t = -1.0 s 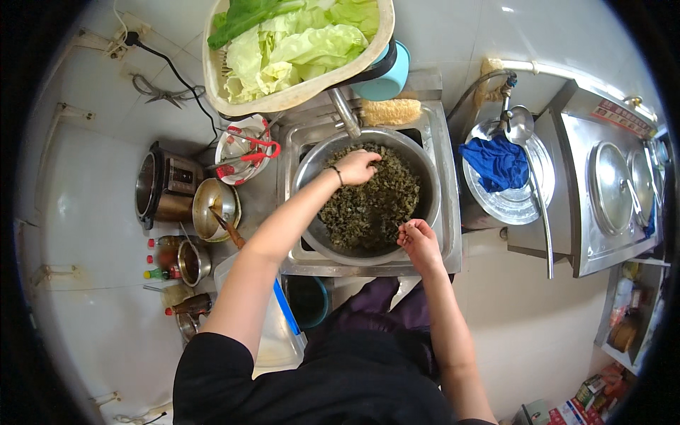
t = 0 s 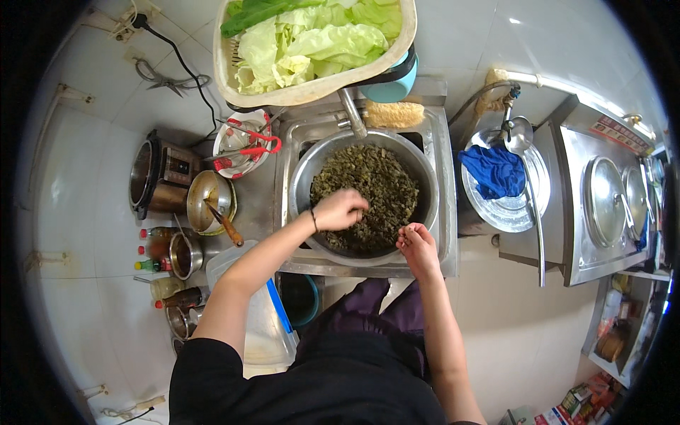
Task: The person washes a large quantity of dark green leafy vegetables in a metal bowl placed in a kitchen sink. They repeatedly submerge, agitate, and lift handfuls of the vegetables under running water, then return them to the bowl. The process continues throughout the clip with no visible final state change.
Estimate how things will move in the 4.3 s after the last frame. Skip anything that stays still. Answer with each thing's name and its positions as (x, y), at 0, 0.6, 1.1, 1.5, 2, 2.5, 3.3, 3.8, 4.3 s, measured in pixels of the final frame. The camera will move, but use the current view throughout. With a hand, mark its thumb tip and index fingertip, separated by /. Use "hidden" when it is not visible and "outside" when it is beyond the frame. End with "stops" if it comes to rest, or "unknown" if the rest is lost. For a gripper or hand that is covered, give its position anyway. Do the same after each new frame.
left hand: (358, 218)/(365, 206) (377, 220)/(385, 199) (349, 201)/(330, 182) (378, 198)/(368, 179) (377, 241)/(390, 229) (344, 176)/(356, 177) (357, 182)/(358, 189) (345, 211)/(343, 208) (369, 201)/(371, 198)

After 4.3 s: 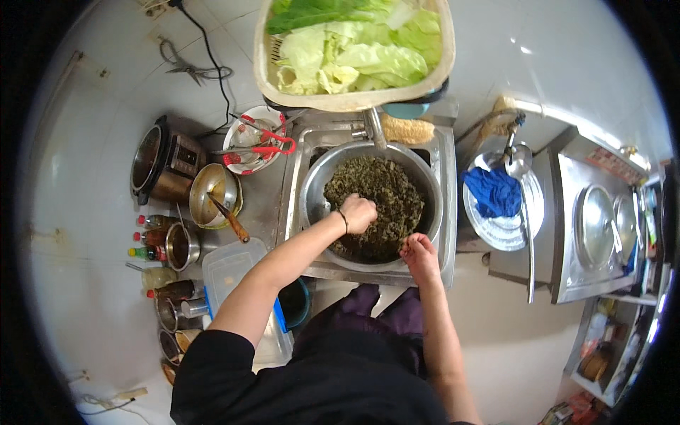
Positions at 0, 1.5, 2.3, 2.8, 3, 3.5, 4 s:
left hand: (373, 210)/(375, 207) (393, 181)/(399, 166) (387, 174)/(395, 170) (338, 125)/(338, 128) (343, 122)/(345, 123) (363, 171)/(351, 150) (342, 323)/(343, 314)
right hand: (411, 238)/(411, 239) (411, 241)/(410, 243) (411, 240)/(412, 243) (405, 238)/(405, 240) (400, 234)/(400, 236) (449, 234)/(443, 230) (412, 318)/(407, 317)

